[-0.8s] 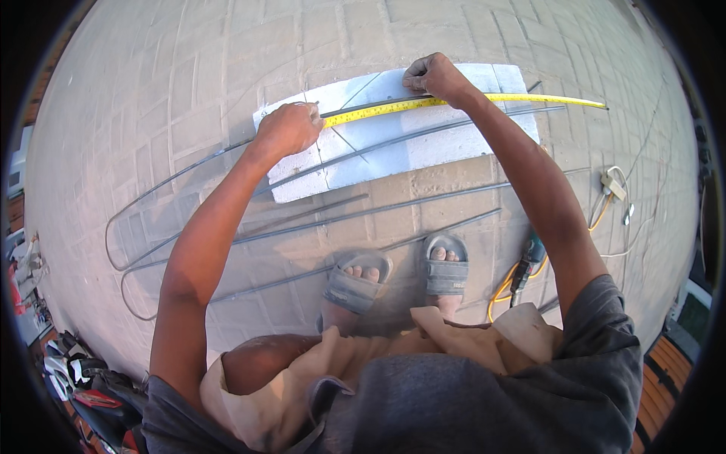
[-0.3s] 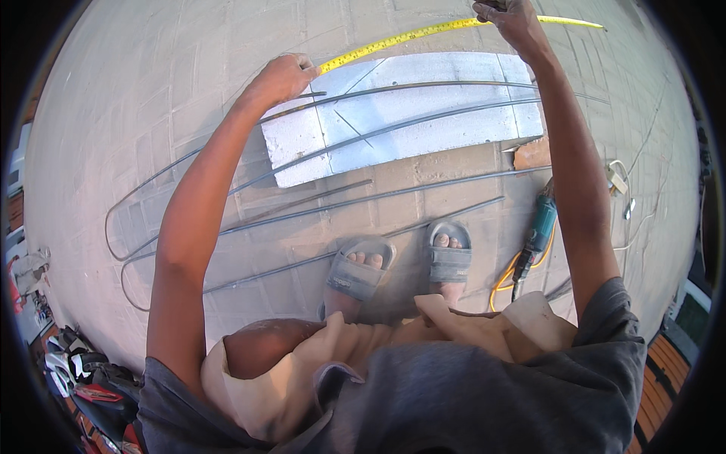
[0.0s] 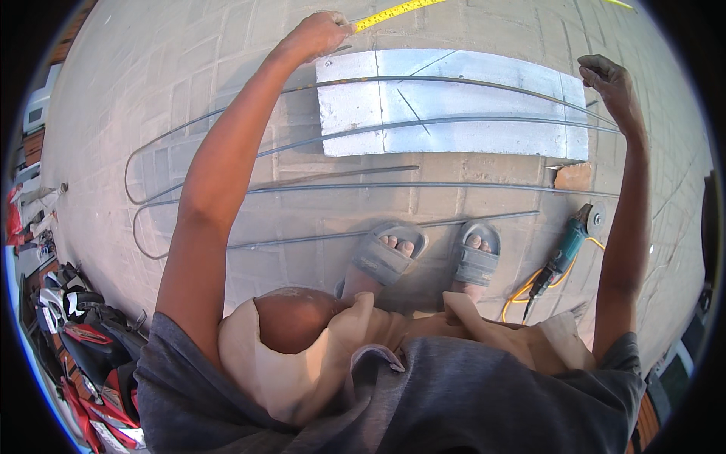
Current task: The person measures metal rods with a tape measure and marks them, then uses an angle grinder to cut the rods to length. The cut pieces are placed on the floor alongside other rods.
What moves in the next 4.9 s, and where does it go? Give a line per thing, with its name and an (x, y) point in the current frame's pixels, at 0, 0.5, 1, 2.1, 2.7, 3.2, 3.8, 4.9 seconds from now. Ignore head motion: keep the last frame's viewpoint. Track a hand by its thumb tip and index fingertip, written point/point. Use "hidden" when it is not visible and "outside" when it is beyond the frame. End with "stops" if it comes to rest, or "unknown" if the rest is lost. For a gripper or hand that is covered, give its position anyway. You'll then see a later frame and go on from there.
tape measure with blue case and yellow blade: (351, 28) (278, 59) (261, 91) (265, 85) (265, 85) (265, 85) (265, 85) hidden
long U-bent metal rod: (369, 78) (369, 78) (369, 78) (376, 78) (432, 72) (459, 57) (479, 65) hidden
teal angle grinder: (571, 244) (571, 244) (574, 236) (595, 240) (595, 240) (595, 240) (573, 240) (660, 181)
left hand: (351, 28)/(338, 31) (283, 55)/(270, 66) (266, 64)/(252, 70) (249, 100)/(246, 96) (337, 62)/(328, 60) (389, 47)/(374, 46) (407, 55)/(390, 55) (631, 137)/(613, 137)
right hand: (579, 68)/(576, 61) (582, 218)/(583, 225) (549, 246)/(564, 245) (479, 135)/(478, 124) (551, 142)/(550, 140) (583, 143)/(585, 137) (539, 250)/(558, 251) (622, 183)/(606, 150)

